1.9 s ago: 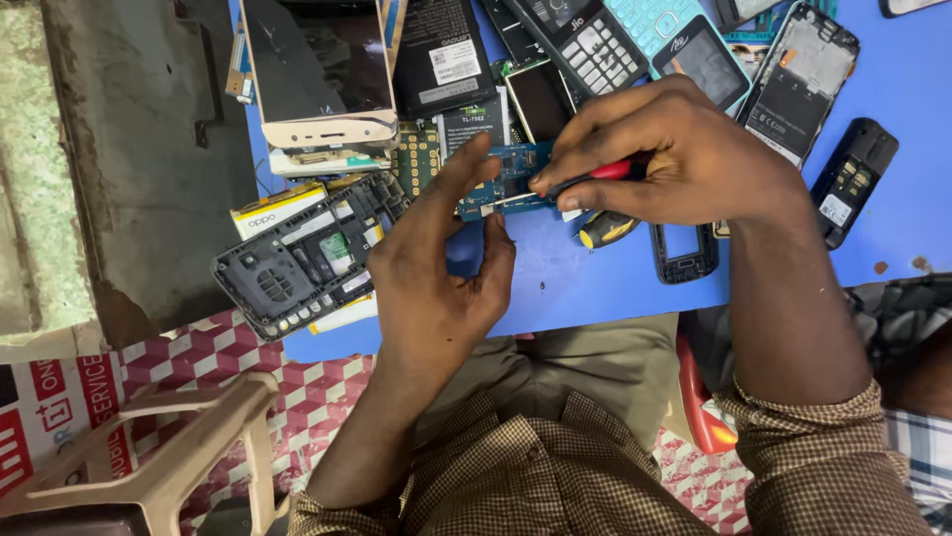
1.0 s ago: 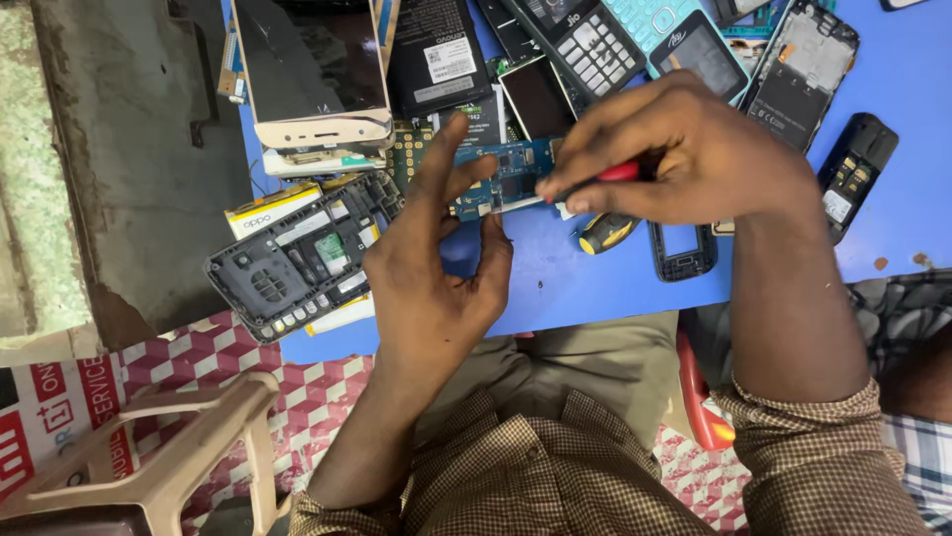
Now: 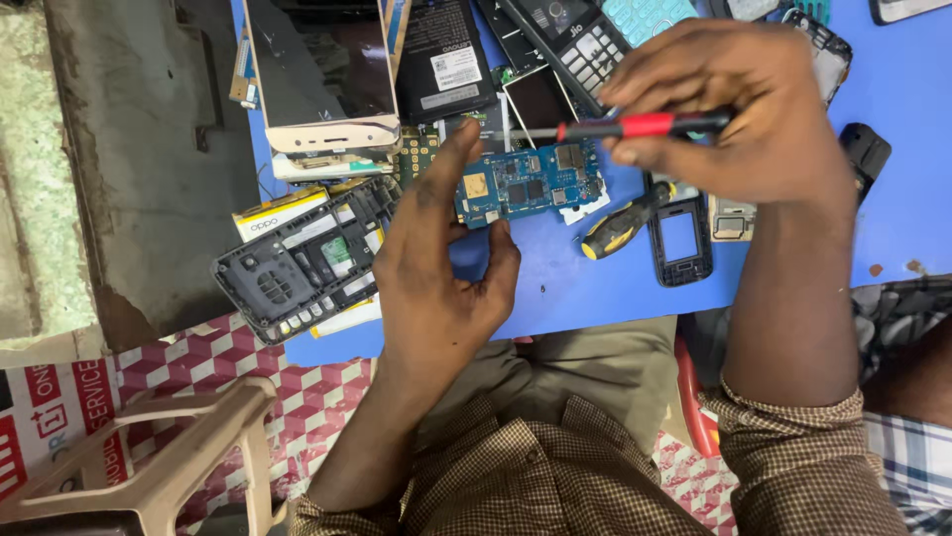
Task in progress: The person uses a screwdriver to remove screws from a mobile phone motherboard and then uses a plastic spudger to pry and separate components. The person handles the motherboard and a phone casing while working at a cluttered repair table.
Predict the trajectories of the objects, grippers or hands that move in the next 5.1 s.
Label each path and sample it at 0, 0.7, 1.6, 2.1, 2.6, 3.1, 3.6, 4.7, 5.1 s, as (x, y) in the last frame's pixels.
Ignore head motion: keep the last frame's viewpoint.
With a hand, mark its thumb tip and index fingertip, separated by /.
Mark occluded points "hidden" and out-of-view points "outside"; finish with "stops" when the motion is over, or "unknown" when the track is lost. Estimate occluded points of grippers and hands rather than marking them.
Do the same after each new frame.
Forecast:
red and black screwdriver: (632, 127) (633, 89) (621, 58) (593, 69) (593, 77) (612, 72) (612, 67) (645, 62) (652, 46)
blue phone motherboard with white keypad: (527, 182) (547, 184) (559, 190) (559, 188) (554, 189) (549, 189) (554, 184) stops
left hand: (496, 226)/(463, 131) (533, 224)/(497, 145) (552, 240)/(515, 147) (549, 241)/(508, 140) (545, 241)/(507, 144) (547, 239)/(509, 142) (544, 239)/(514, 145) (544, 240)/(513, 155) (545, 240)/(515, 153)
right hand: (622, 145)/(627, 98) (666, 82)/(679, 25) (649, 43)/(656, 16) (612, 54)/outside (615, 58)/outside (627, 49)/outside (630, 42)/outside (652, 32)/(673, 27) (682, 20)/(698, 16)

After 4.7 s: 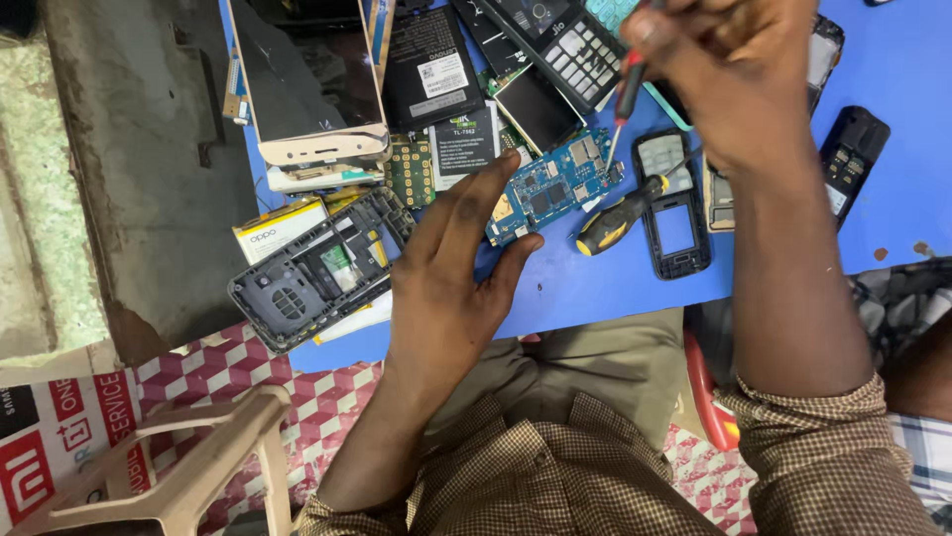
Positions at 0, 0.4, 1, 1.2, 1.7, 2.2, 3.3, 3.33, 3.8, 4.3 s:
red and black screwdriver: (635, 60) (642, 43) (647, 43) (670, 29) (653, 41) (661, 49) (641, 70) (646, 69) (638, 78) (647, 78)
right hand: (641, 30)/(661, 23) (671, 16)/(687, 11) (687, 7)/(687, 9) outside/(706, 4) outside/(694, 10) (670, 18)/(688, 18) (644, 44)/(668, 36) (646, 43)/(669, 36) (648, 55)/(667, 44) (640, 59)/(663, 45)

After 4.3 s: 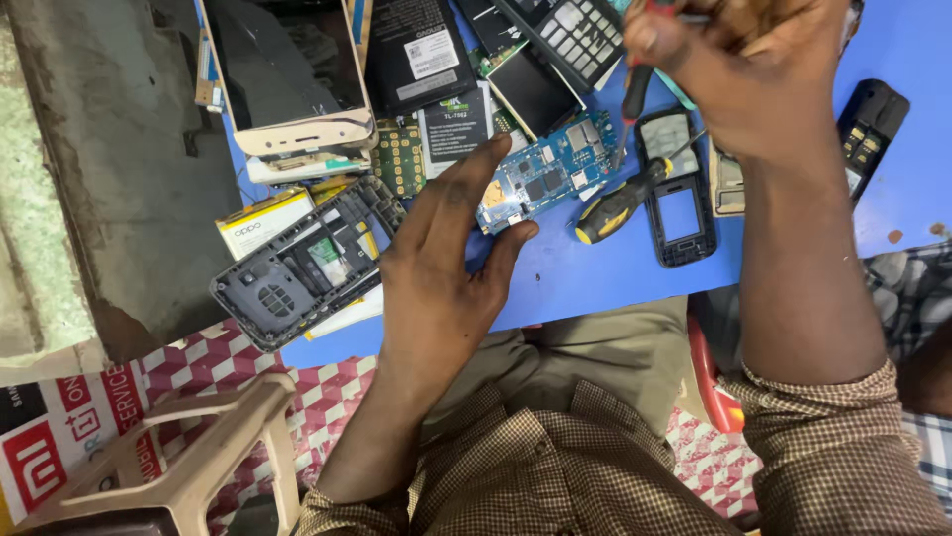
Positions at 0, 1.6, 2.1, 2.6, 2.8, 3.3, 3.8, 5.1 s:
red and black screwdriver: (643, 57) (633, 37) (668, 36) (676, 52) (677, 51) (674, 46) (595, 80) (623, 46)
left hand: (537, 227)/(497, 141) (538, 231)/(501, 147) (540, 238)/(505, 169) (538, 236)/(510, 188) (538, 237)/(510, 188) (540, 234)/(509, 187) (541, 238)/(512, 163) (543, 240)/(510, 153)
right hand: (635, 36)/(659, 21) outside outside outside/(756, 3) outside/(746, 3) (760, 13)/(734, 17) (637, 37)/(634, 21) (649, 17)/(646, 6)

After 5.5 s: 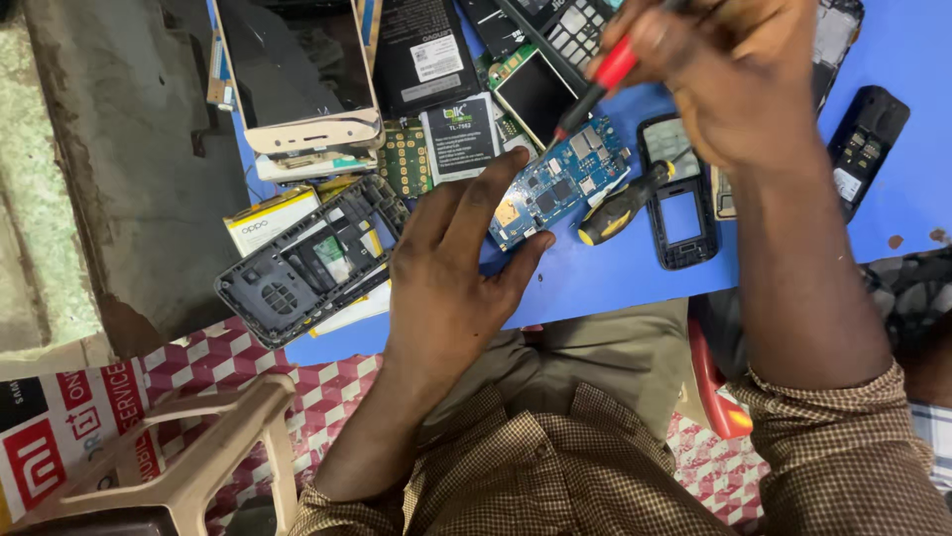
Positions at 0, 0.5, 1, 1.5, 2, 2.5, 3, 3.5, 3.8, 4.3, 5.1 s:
red and black screwdriver: (613, 71) (603, 73) (580, 112) (575, 114) (575, 120) (574, 138) (577, 124) (579, 136) (582, 140) (623, 110) (618, 73)
left hand: (548, 239)/(518, 151) (551, 243)/(512, 144) (550, 242)/(487, 133) (548, 242)/(482, 135) (547, 243)/(486, 129) (550, 244)/(484, 129) (545, 244)/(481, 131) (547, 247)/(488, 132) (543, 245)/(489, 132) (543, 244)/(487, 139) (543, 240)/(495, 144)
right hand: (643, 39)/(640, 34) (644, 41)/(642, 31) (609, 76)/(641, 45) (603, 93)/(635, 55) (607, 92)/(629, 51) (599, 100)/(626, 63) (607, 93)/(651, 53) (602, 99)/(644, 60) (609, 100)/(646, 55) (636, 79)/(674, 38) (644, 36)/(651, 35)

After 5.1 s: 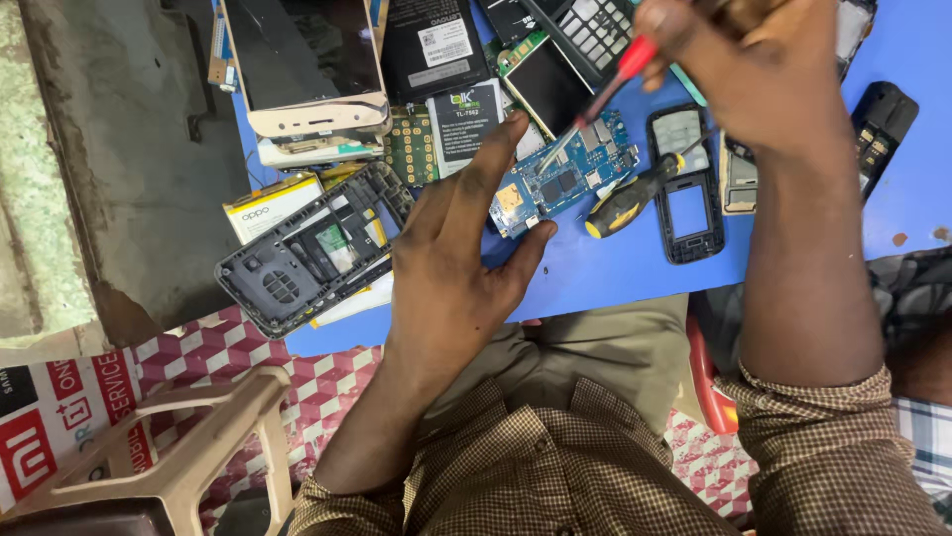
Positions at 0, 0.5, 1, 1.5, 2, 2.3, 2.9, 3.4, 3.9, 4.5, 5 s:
red and black screwdriver: (632, 63) (622, 66) (672, 61) (694, 19) (730, 2) outside (716, 7) (620, 56) (579, 39) stops
blue phone motherboard with white keypad: (562, 177) (564, 178) (564, 179) (564, 177) (572, 196) (574, 208) (560, 198) (531, 208) stops
black phone casing with speaker grille: (312, 250) (312, 250) (312, 250) (312, 250) (312, 250) (312, 250) (312, 250) (301, 252) (297, 253) stops
left hand: (551, 233)/(507, 132) (553, 233)/(513, 126) (552, 232)/(509, 129) (549, 231)/(516, 134) (560, 285)/(588, 257) (558, 285)/(574, 246) (548, 241)/(558, 194) (503, 241)/(535, 188) (516, 216)/(528, 195) stops
right hand: (661, 24)/(667, 24) (661, 12)/(660, 12) (710, 12)/(697, 24) outside/(717, 11) outside/(801, 1) outside (770, 5)/(754, 6) (628, 76)/(625, 32) (576, 58)/(572, 39) (574, 55)/(572, 38) (577, 50)/(573, 29)

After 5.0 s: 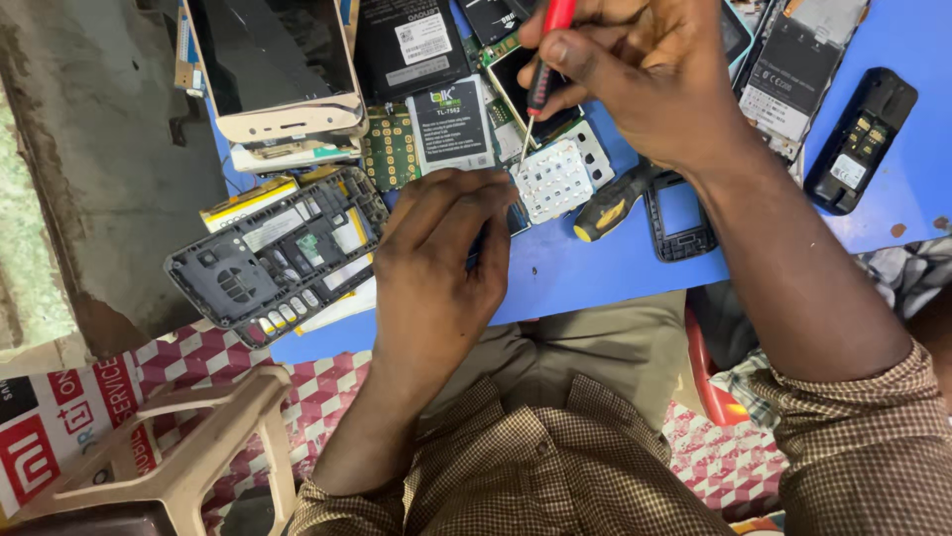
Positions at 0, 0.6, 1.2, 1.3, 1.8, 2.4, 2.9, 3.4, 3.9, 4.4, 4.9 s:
red and black screwdriver: (556, 25) (561, 22) (558, 22) (559, 22) (561, 20) (556, 30) (555, 30) (563, 27) (564, 26) (568, 28) (576, 28)
right hand: (555, 37)/(550, 15) (562, 31)/(558, 11) (557, 36)/(552, 21) (556, 35)/(553, 20) (560, 30)/(553, 13) (551, 40)/(542, 35) (556, 41)/(549, 31) (567, 40)/(556, 30) (564, 36)/(561, 33) (568, 40)/(564, 22) (574, 35)/(567, 32)

